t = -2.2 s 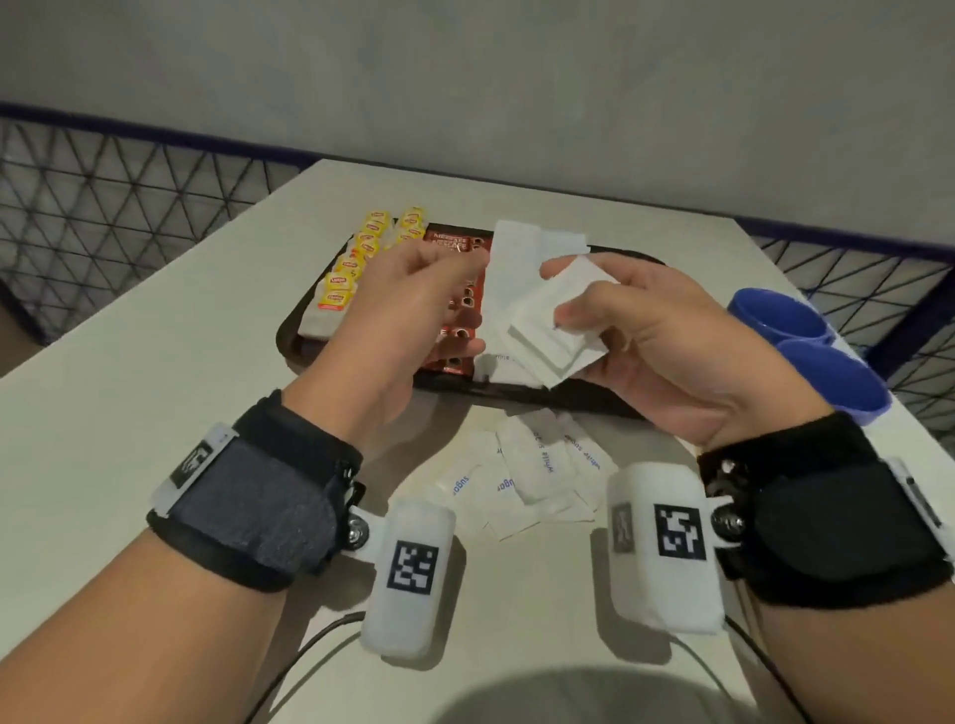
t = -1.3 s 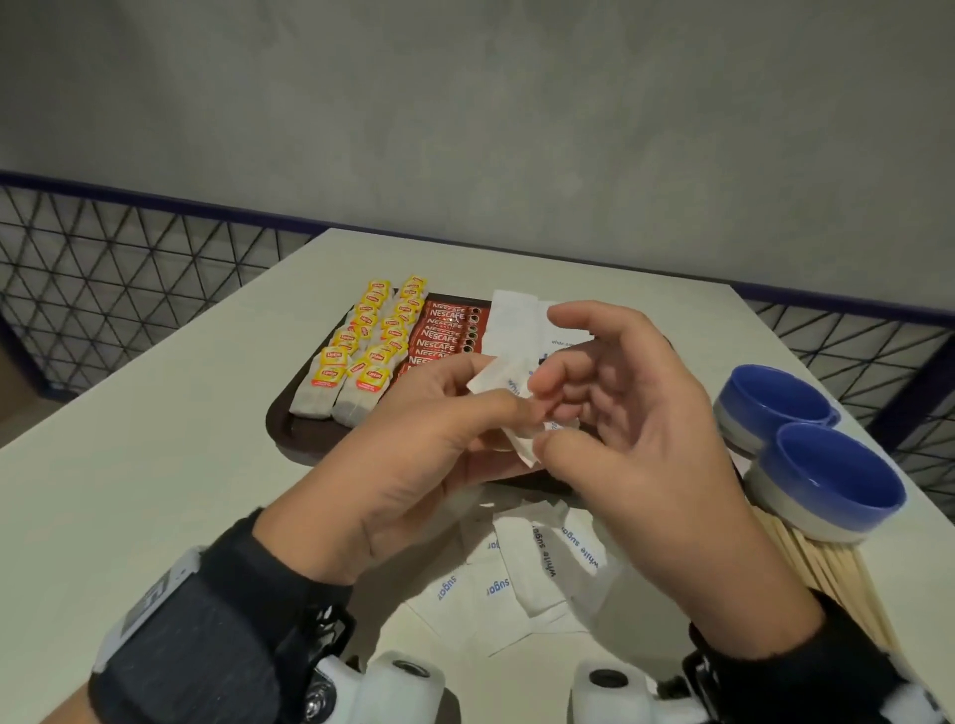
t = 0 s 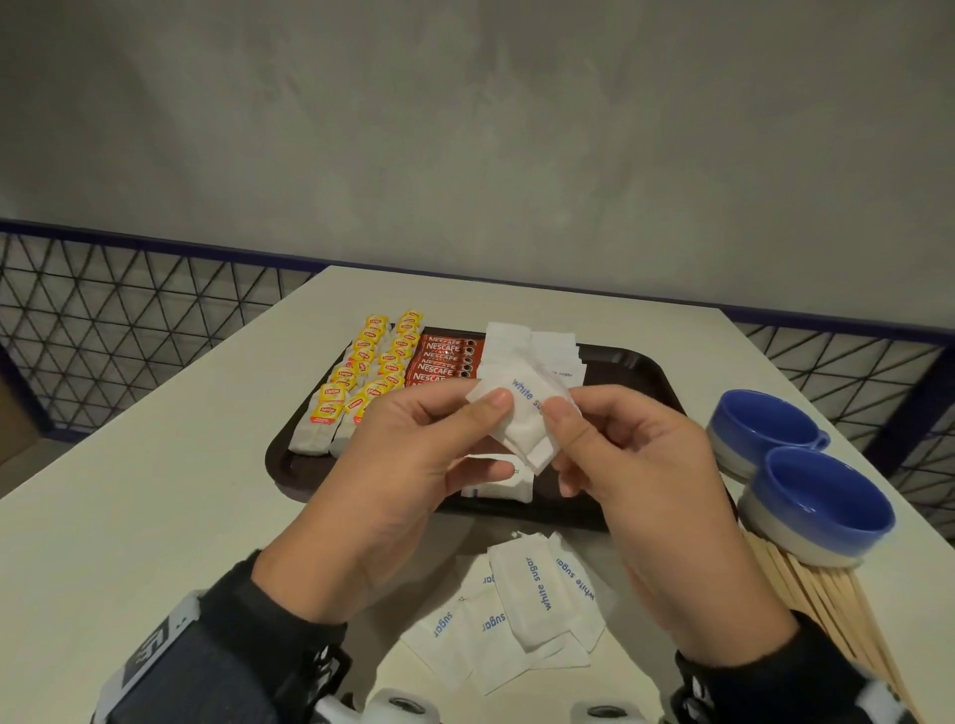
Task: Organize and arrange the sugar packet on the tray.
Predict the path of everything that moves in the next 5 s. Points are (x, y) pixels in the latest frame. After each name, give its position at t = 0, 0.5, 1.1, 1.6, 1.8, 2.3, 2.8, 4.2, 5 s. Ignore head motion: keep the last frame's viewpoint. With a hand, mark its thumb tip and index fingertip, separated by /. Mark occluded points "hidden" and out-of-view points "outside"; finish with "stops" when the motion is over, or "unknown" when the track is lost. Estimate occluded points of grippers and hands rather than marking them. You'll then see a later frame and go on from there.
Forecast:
small stack of white sugar packets: (522, 406) (532, 414) (536, 422) (585, 371) (582, 391) (566, 393) (559, 391) (563, 387) (554, 384)
left hand: (500, 403)/(525, 405) (514, 427)/(524, 399) (515, 435)/(523, 403) (472, 413)/(487, 376) (463, 418)/(483, 378) (454, 418)/(478, 385) (451, 426)/(480, 391) (456, 426)/(488, 403) (448, 412)/(475, 384)
right hand: (552, 407)/(538, 403) (566, 405)/(542, 402) (560, 417)/(545, 406) (591, 360)/(591, 361) (588, 384)/(586, 381) (567, 398)/(583, 392) (561, 400)/(578, 369) (566, 310)/(575, 343) (502, 660)/(518, 565)

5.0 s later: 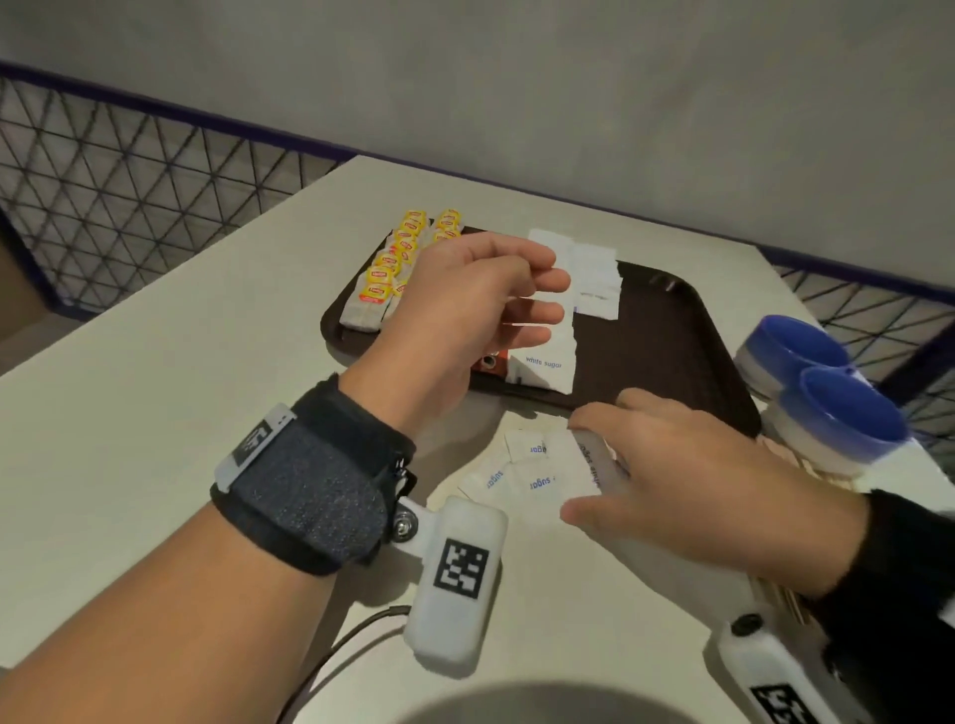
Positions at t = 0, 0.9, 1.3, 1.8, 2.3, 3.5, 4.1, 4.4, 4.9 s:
small stack of white sugar packets: (582, 461) (585, 465) (627, 410) (618, 341) (628, 326) (616, 336) (613, 347) (650, 275) (608, 309)
left hand: (518, 291)/(549, 265) (545, 303)/(577, 281) (567, 301)/(583, 282) (592, 344)/(613, 316) (604, 301)/(614, 325) (594, 310)/(593, 308) (592, 318)/(591, 316) (540, 266)/(540, 256) (521, 246)/(526, 241)
right hand: (551, 510)/(564, 440) (590, 491)/(576, 468) (629, 427)/(598, 340) (644, 344)/(630, 286) (630, 340)/(639, 305) (662, 320)/(641, 327) (629, 356)/(620, 342) (656, 294)/(671, 296) (620, 327)/(626, 311)

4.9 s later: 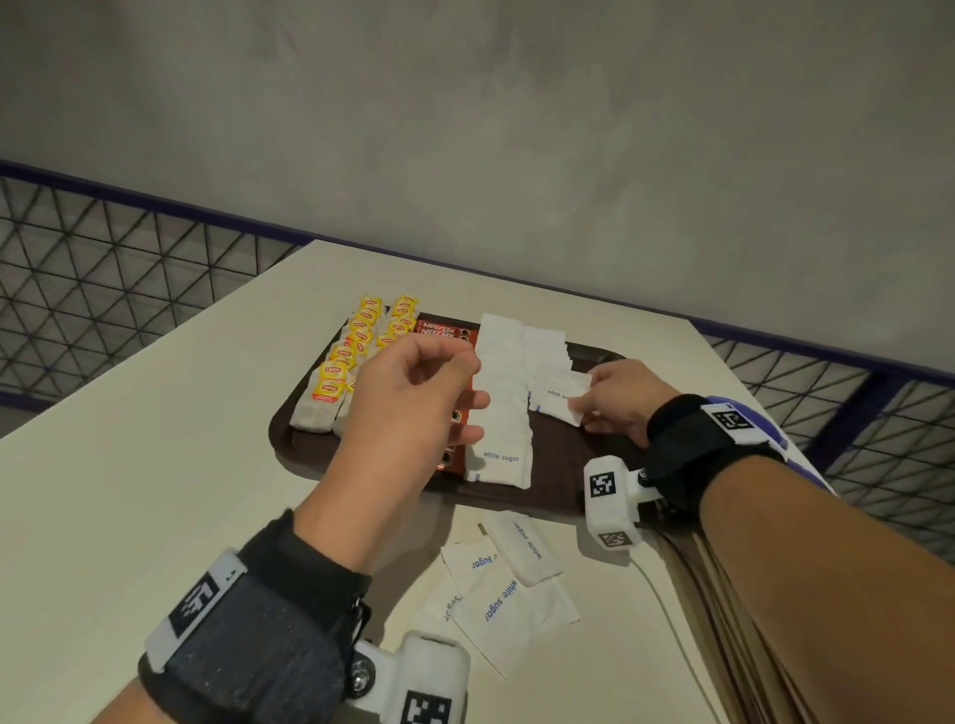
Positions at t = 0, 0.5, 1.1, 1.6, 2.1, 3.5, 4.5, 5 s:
small stack of white sugar packets: (500, 605) (500, 605) (500, 605) (513, 609) (535, 480) (556, 415) (577, 417) (550, 415)
left hand: (471, 354)/(475, 349) (468, 355)/(475, 350) (464, 350)/(468, 345) (456, 350)/(463, 347) (493, 366)/(496, 373) (499, 415)/(520, 408) (534, 412)/(540, 407) (529, 393)/(538, 417)
right hand: (572, 412)/(576, 397) (556, 415)/(566, 376) (532, 447)/(525, 431) (499, 659)/(484, 580) (539, 500)/(548, 490) (564, 441)/(553, 429) (595, 434)/(592, 388) (569, 416)/(568, 392)

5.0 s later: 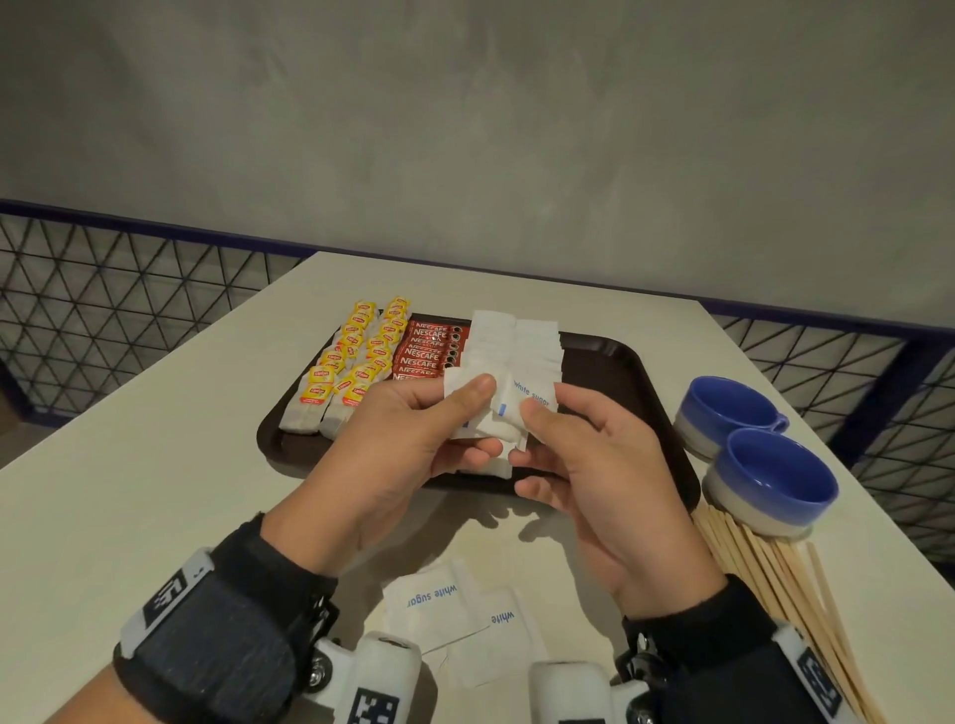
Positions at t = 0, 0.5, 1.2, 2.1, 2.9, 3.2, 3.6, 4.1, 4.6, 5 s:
small stack of white sugar packets: (515, 403) (518, 397) (535, 393) (554, 392) (542, 397) stops
white sugar packet: hidden hidden (471, 386) (423, 343) (431, 351) (439, 359) (460, 375) (420, 350) (422, 355) (426, 364)
pair of white sugar packets: (460, 620) (460, 620) (460, 620) (460, 620) (460, 620) (460, 620) (460, 620) (460, 620) (457, 593) (473, 532)
left hand: (485, 382)/(501, 405) (484, 400)/(513, 405) (480, 393)/(494, 380) (419, 341)/(428, 333) (427, 350)/(436, 337) (437, 361)/(446, 349) (463, 384)/(467, 365) (412, 359)/(416, 346) (413, 363)/(419, 352) (420, 372)/(418, 351)
right hand: (529, 402)/(531, 379) (526, 405)/(543, 361) (547, 398)/(551, 382) (560, 397)/(570, 391) (548, 407)/(558, 382) (548, 387)/(567, 369) (465, 349)/(458, 378) (432, 644)/(396, 535) (439, 645)/(444, 577) (453, 564)/(461, 522)

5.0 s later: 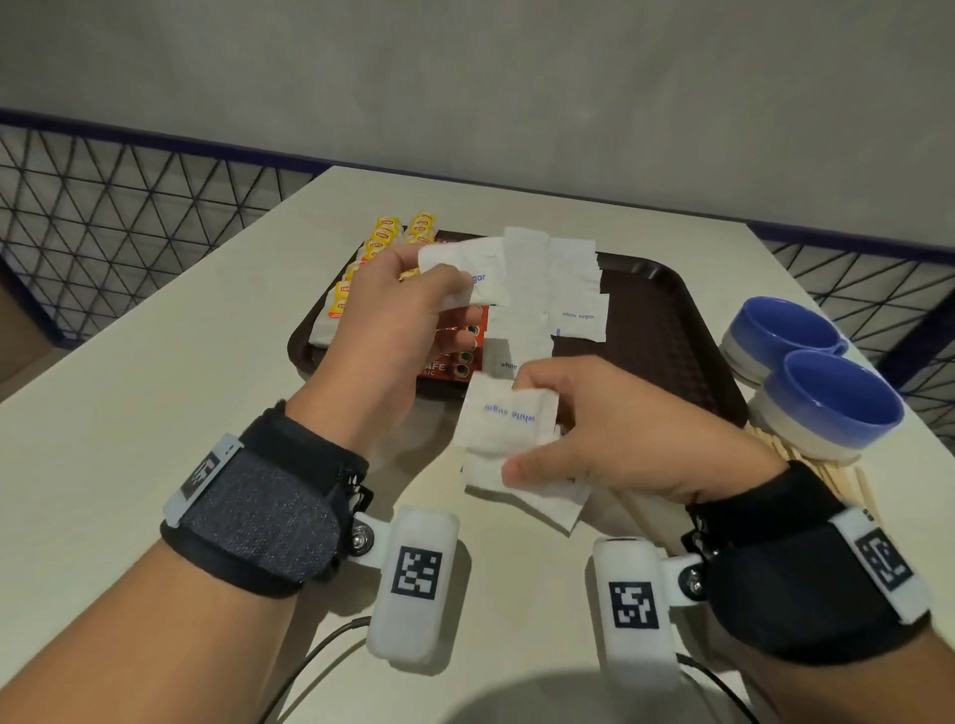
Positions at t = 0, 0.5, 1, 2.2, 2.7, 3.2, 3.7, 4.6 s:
white sugar packet: (466, 272) (530, 353) (550, 370) (546, 375) (523, 349) (529, 358) (494, 309) (470, 275)
pair of white sugar packets: (518, 443) (618, 294) (561, 330) (556, 318) (572, 307) (575, 313) (644, 238) (592, 332)
left hand: (459, 280)/(456, 257) (540, 370)/(544, 295) (542, 250)/(608, 316) (563, 350)/(575, 324) (521, 304)/(530, 300) (535, 304)/(551, 314) (487, 285)/(503, 274) (459, 283)/(467, 245)
right hand: (498, 473)/(506, 433) (591, 296)/(596, 262) (565, 346)/(540, 306) (560, 308)/(578, 283) (585, 301)/(599, 272) (579, 297)/(588, 309) (671, 251)/(670, 239) (582, 343)/(607, 314)

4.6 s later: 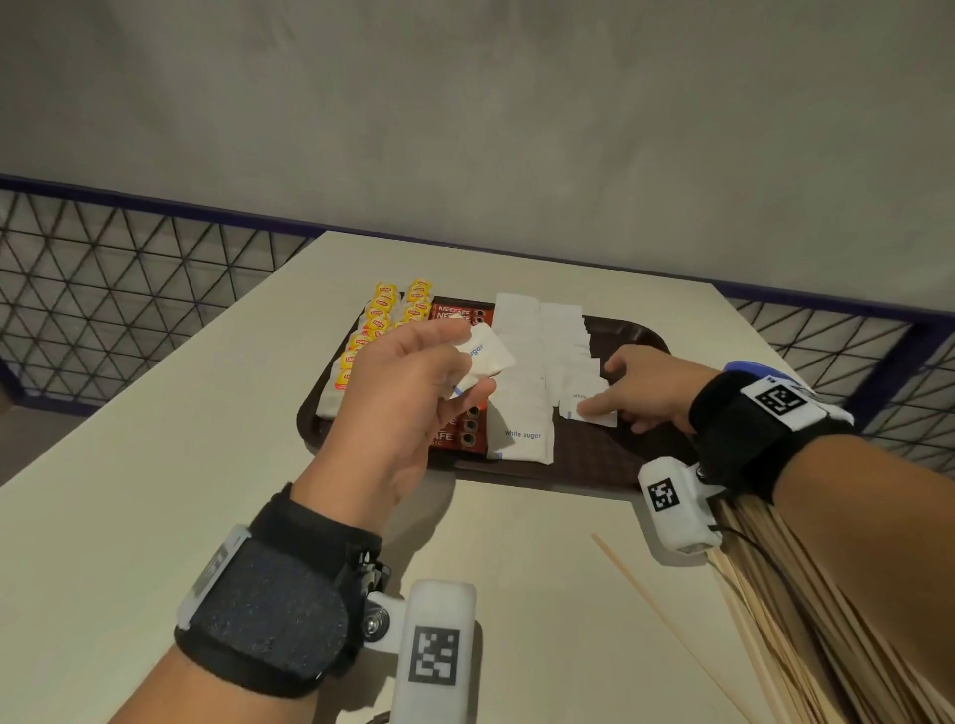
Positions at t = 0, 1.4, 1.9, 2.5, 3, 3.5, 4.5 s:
white sugar packet: (480, 355) (477, 366) (541, 388) (561, 390) (498, 368) (544, 391) (562, 371)
left hand: (471, 363)/(477, 328) (482, 382)/(471, 311) (538, 386)/(529, 345) (548, 389)/(560, 375) (482, 359)/(502, 346) (534, 382)/(554, 385) (542, 386)/(545, 370)
right hand: (580, 409)/(600, 379) (570, 372)/(596, 340) (573, 391)/(560, 381) (581, 390)/(569, 381) (613, 380)/(603, 369) (560, 408)/(549, 388) (578, 390)/(568, 374)

